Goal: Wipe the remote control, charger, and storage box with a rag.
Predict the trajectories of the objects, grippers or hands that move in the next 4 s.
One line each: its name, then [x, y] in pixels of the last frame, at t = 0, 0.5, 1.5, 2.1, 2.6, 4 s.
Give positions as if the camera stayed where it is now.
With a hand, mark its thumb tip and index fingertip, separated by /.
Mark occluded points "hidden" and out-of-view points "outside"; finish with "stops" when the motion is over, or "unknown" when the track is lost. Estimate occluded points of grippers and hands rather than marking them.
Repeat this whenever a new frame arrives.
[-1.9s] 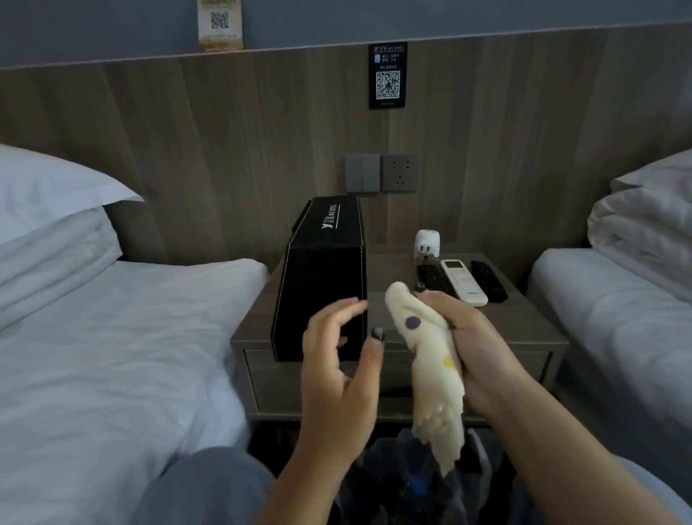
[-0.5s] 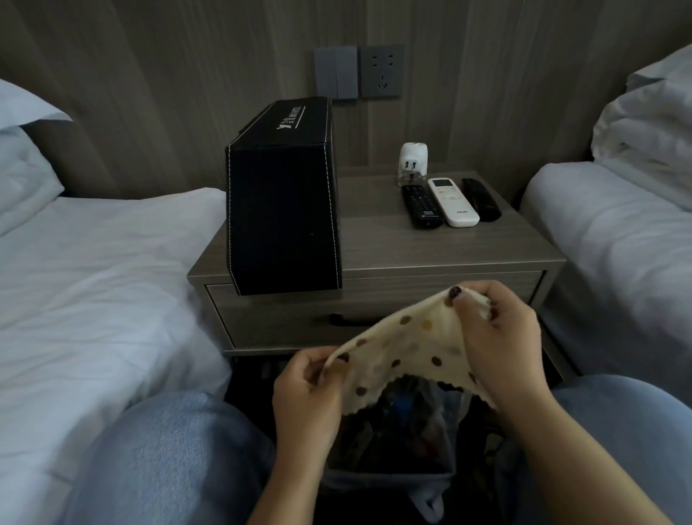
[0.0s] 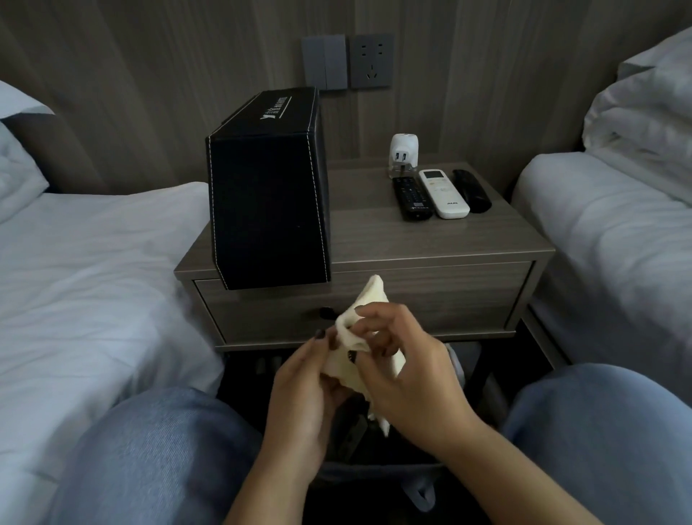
cream polka-dot rag: [360, 336] [352, 355] [224, 98] [228, 120] [228, 126] [203, 118]
black leather storage box: [270, 186] [270, 186] [270, 186] [259, 181] [266, 187] [215, 171]
left hand: [331, 336]/[356, 331] [329, 362]/[341, 327] [203, 150]/[220, 144] [223, 158]/[248, 172] [227, 162]/[245, 151] [191, 216]/[226, 227]
right hand: [359, 355]/[354, 316] [385, 328]/[385, 281] [226, 124]/[253, 116] [245, 121]/[206, 118] [246, 127]/[204, 122] [264, 126]/[222, 127]

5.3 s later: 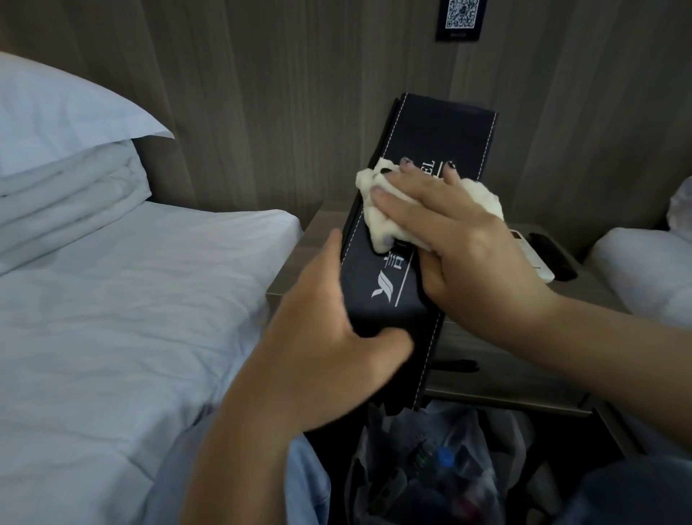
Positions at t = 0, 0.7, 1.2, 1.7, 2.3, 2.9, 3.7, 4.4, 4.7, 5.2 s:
cream polka-dot rag: [389, 211] [396, 150] [405, 108] [448, 117] outside [503, 14] [465, 26] [531, 15] [443, 65] [592, 32]
black leather storage box: [411, 254] [408, 245] [413, 234] [430, 240] outside [446, 161] [473, 143] [526, 159] [502, 141] [548, 155]
left hand: [400, 338]/[398, 243] [462, 335]/[370, 235] [462, 341]/[372, 236] [497, 284]/[384, 196] [527, 159]/outside [474, 242]/[378, 131] [505, 238]/[405, 110] [548, 261]/[462, 120] [525, 236]/[421, 110] [549, 260]/[461, 114]
right hand: [433, 236]/[385, 198] [447, 161]/[402, 169] [452, 115]/[414, 118] [473, 135]/[439, 95] outside [515, 44]/outside [510, 46]/[466, 65] [567, 38]/[514, 57] [499, 75]/[426, 79] [620, 58]/[554, 61]

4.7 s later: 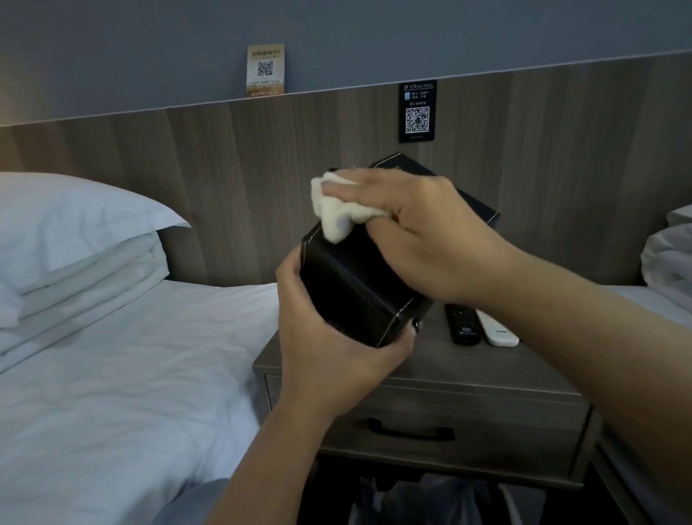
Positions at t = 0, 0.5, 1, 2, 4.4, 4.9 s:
cream polka-dot rag: [339, 210] [459, 170] [383, 244] [503, 218] [184, 371] [173, 400]
black leather storage box: [378, 260] [415, 267] [398, 238] [375, 253] hidden hidden
left hand: [415, 323]/[329, 238] [441, 340]/[352, 242] [427, 318]/[338, 232] [361, 330]/[309, 225] unknown
right hand: [379, 214]/[330, 218] [484, 185]/[438, 189] [417, 261]/[368, 216] [469, 234]/[477, 192] [211, 378]/[190, 385] [197, 410]/[177, 414]

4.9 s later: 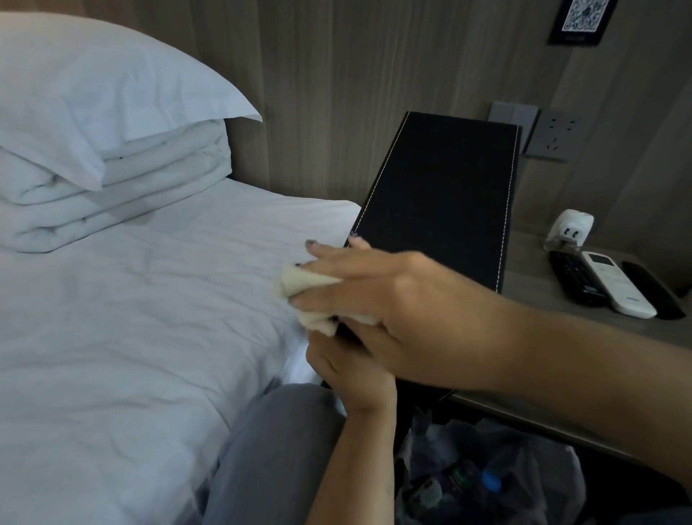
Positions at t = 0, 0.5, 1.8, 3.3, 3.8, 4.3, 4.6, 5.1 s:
cream polka-dot rag: [311, 294] [365, 176] [464, 135] [396, 207] [534, 188] [539, 212] [661, 68] [656, 118]
black leather storage box: hidden [418, 266] [425, 249] [425, 257] [427, 251] [425, 244] [482, 133] [497, 196]
right hand: [340, 311]/[313, 311] [392, 187]/[384, 208] [471, 141]/[479, 141] [420, 223]/[391, 236] [536, 196]/[513, 180] [549, 196]/[532, 192] [622, 50]/[624, 67] [595, 126]/[637, 78]

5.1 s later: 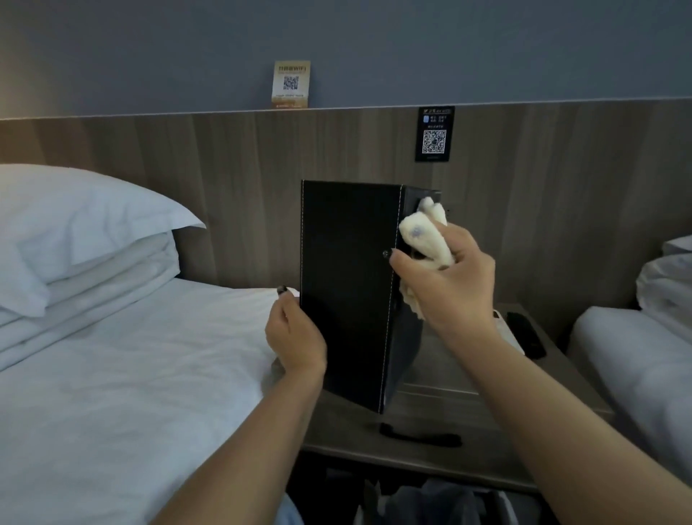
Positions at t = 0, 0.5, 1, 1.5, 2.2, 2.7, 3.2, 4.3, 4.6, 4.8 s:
cream polka-dot rag: [426, 242] [433, 283] [285, 215] [310, 218] [332, 224] [447, 247] [500, 267] [459, 373] [464, 357] [409, 285]
black leather storage box: [359, 292] [357, 303] [357, 315] [353, 311] [355, 318] [349, 314] [376, 289] [358, 311] [353, 317] [342, 323]
left hand: [282, 294]/[309, 312] [278, 256]/[300, 260] [259, 241]/[286, 256] [248, 251]/[279, 280] [255, 241]/[285, 269] unknown
right hand: [393, 250]/[412, 220] [430, 270]/[417, 257] [298, 203]/[297, 230] [309, 217]/[292, 215] [340, 223]/[319, 218] [417, 200]/[415, 225] [464, 242]/[456, 233] [449, 352]/[439, 334] [480, 320]/[438, 324] [408, 256]/[405, 254]

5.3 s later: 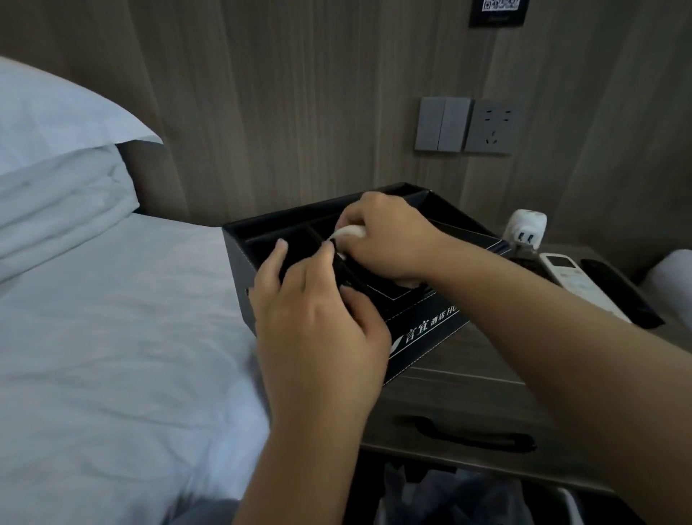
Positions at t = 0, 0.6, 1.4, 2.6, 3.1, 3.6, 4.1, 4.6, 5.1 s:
cream polka-dot rag: [347, 234] [342, 225] [430, 238] [450, 213] [359, 235] [486, 218] [406, 217] [391, 274] [519, 344]
black leather storage box: [368, 281] [370, 278] [372, 274] [382, 277] [379, 278] [378, 277] [377, 275] [383, 271] [394, 275]
left hand: [343, 292]/[332, 251] [324, 285]/[327, 235] [326, 283]/[335, 238] [329, 279]/[335, 244] [322, 280]/[329, 247] [325, 281]/[337, 251] [323, 281]/[336, 254] [315, 281]/[330, 241] [434, 344]/[432, 259]
right hand: [333, 234]/[331, 238] [330, 227]/[329, 228] [424, 227]/[419, 236] [436, 186]/[439, 194] [346, 231]/[349, 242] [507, 210]/[514, 220] [410, 214]/[419, 214] [385, 265]/[378, 266] [510, 335]/[523, 276]

